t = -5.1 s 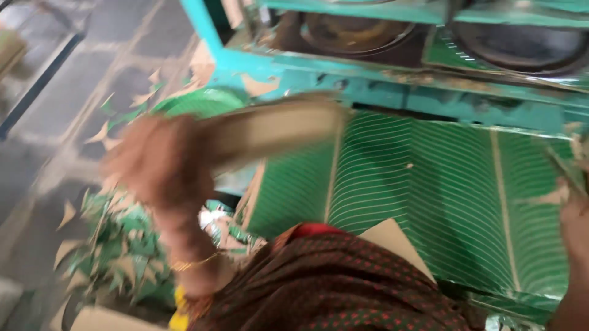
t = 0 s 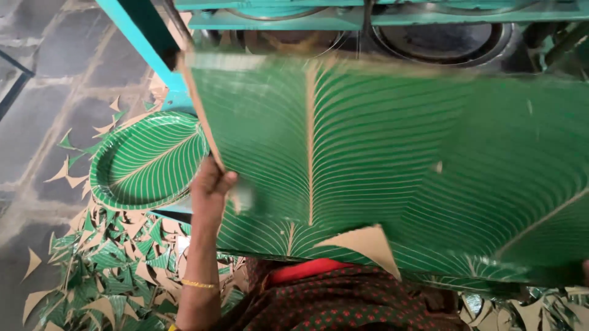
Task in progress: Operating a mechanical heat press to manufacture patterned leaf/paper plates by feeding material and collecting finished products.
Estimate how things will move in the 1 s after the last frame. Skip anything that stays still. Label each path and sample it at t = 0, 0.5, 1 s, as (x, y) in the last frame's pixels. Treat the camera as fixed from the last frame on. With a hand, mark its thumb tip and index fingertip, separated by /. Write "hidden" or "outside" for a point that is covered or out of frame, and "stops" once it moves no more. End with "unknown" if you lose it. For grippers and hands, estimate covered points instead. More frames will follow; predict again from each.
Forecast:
green leaf-pattern paper sheet: (400, 165) (462, 189) hidden
left hand: (237, 177)/(227, 163) (284, 165)/(283, 148) (288, 172)/(285, 158)

